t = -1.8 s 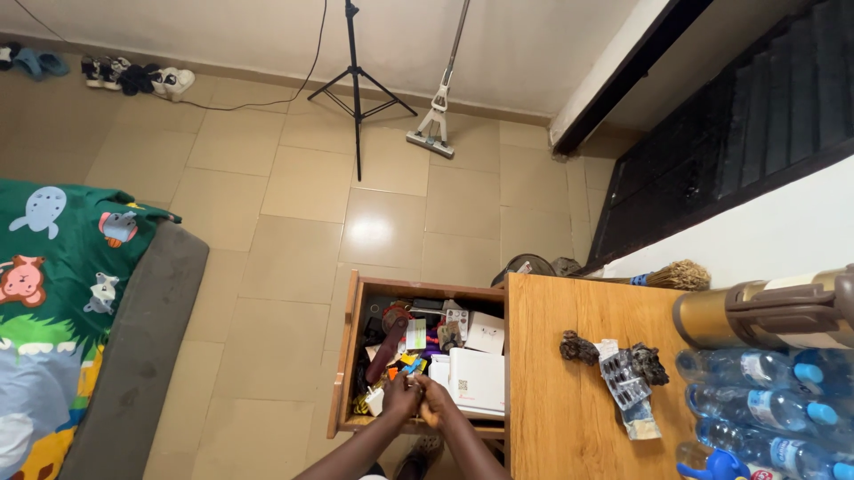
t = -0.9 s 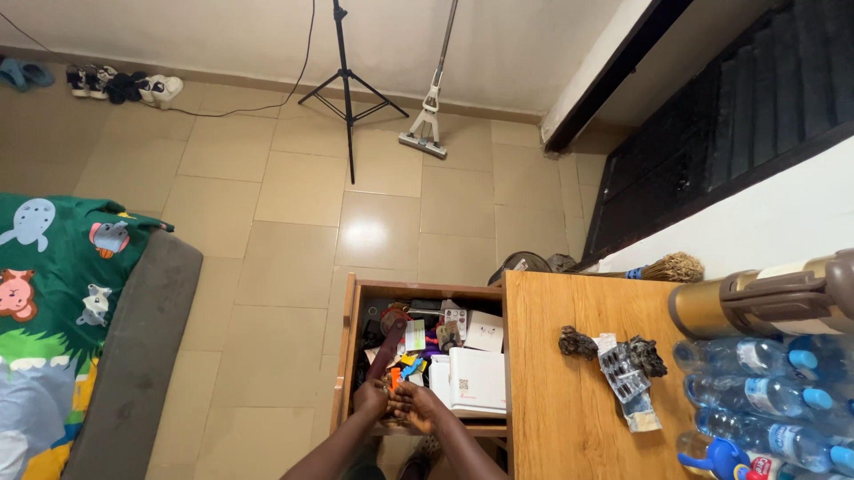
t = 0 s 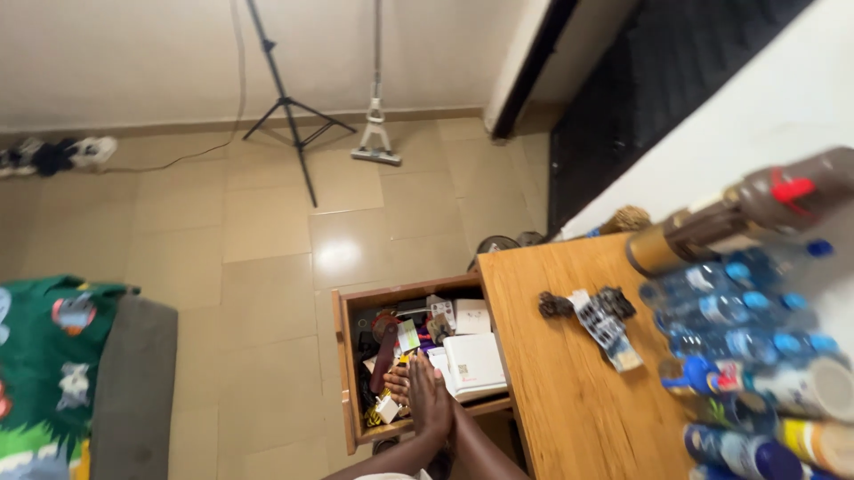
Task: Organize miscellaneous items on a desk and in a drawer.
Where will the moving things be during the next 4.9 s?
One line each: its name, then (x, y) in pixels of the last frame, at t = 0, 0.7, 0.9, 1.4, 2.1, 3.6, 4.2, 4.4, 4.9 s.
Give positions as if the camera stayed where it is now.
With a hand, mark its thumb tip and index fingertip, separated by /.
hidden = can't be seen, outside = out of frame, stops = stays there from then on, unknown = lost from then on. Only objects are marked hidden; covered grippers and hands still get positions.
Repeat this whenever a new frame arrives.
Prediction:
left hand: (434, 374)/(413, 364) (465, 459)/(476, 417) outside/(464, 469) outside outside outside outside outside outside
right hand: (424, 356)/(394, 369) (495, 406)/(436, 391) (507, 459)/(444, 427) outside outside outside outside outside outside

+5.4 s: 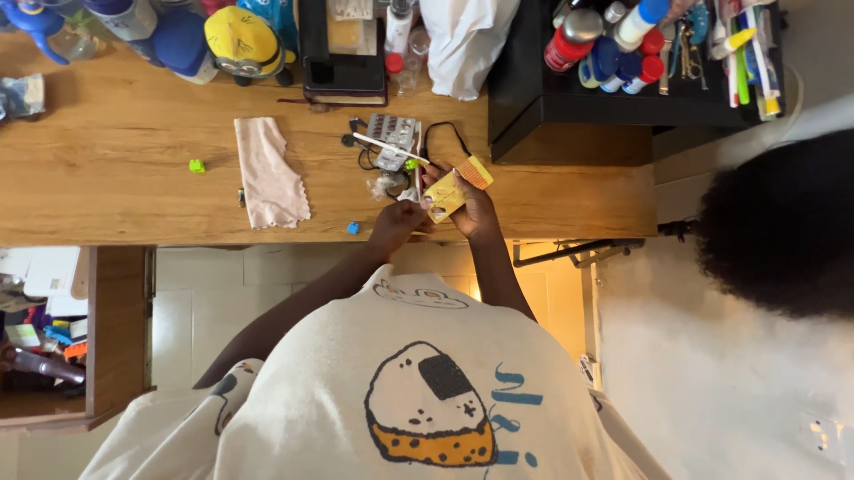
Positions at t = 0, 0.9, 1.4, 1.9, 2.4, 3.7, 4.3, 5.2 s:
yellow and silver blister pack: (454, 189) (467, 219) (457, 220) (448, 217) (467, 222) (464, 221) stops
small coiled black strap: (396, 183) (394, 180) (398, 170) (448, 214) (461, 223) (455, 230) stops
small white paper scrap: (408, 195) (408, 195) (408, 195) (408, 195) (396, 192) (454, 219) (456, 226) (451, 228)
crumpled clear plastic wrapper: (380, 185) (380, 185) (380, 185) (380, 185) (380, 185) (380, 185) (380, 185) (420, 180)
left hand: (427, 209)/(427, 214) (385, 202)/(388, 184) (392, 171)/(389, 170) (431, 206)/(432, 217) (404, 191)/(402, 188) (445, 217)/(449, 205) (417, 203)/(410, 182) (418, 206)/(410, 196)
right hand: (458, 169)/(439, 162) (473, 198)/(460, 198) (461, 200)/(447, 197) (465, 188)/(435, 197) (467, 200)/(452, 201) (470, 199)/(456, 198) (455, 213)/(449, 203) (451, 213)/(445, 203)

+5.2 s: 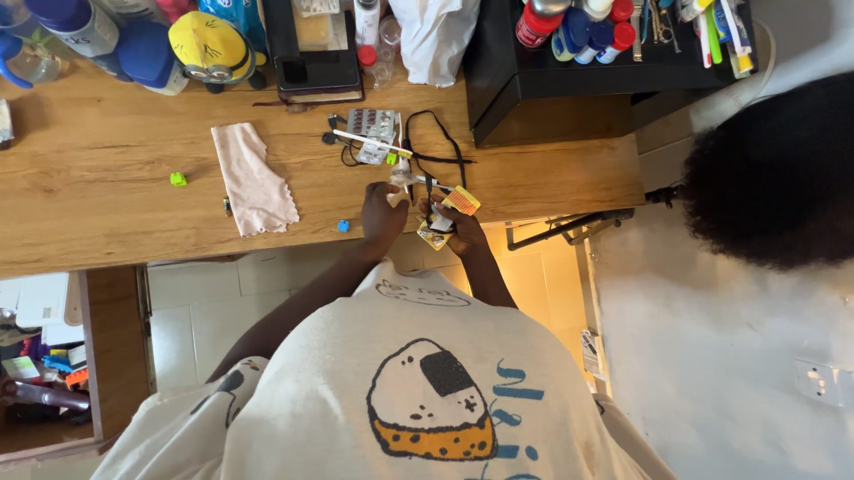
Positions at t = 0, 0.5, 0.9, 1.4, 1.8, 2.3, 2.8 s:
yellow and silver blister pack: (448, 217) (455, 213) (454, 207) (465, 203) (472, 208) (483, 219) (449, 226)
small coiled black strap: (439, 221) (448, 220) (451, 208) (462, 206) (468, 213) (477, 218) (439, 235)
crumpled clear plastic wrapper: (402, 173) (446, 190) (458, 199) (456, 210) (464, 216) (478, 228) (444, 243)
left hand: (404, 201)/(395, 192) (437, 214)/(434, 203) (446, 229)/(445, 219) (394, 203)/(389, 198) (353, 213)/(327, 203) (354, 212)/(345, 208) (408, 229)/(416, 232)
right hand: (438, 206)/(431, 196) (464, 188)/(451, 187) (489, 184)/(449, 181) (463, 194)/(453, 178) (469, 198)/(461, 184) (479, 212)/(467, 197) (442, 225)/(421, 208)

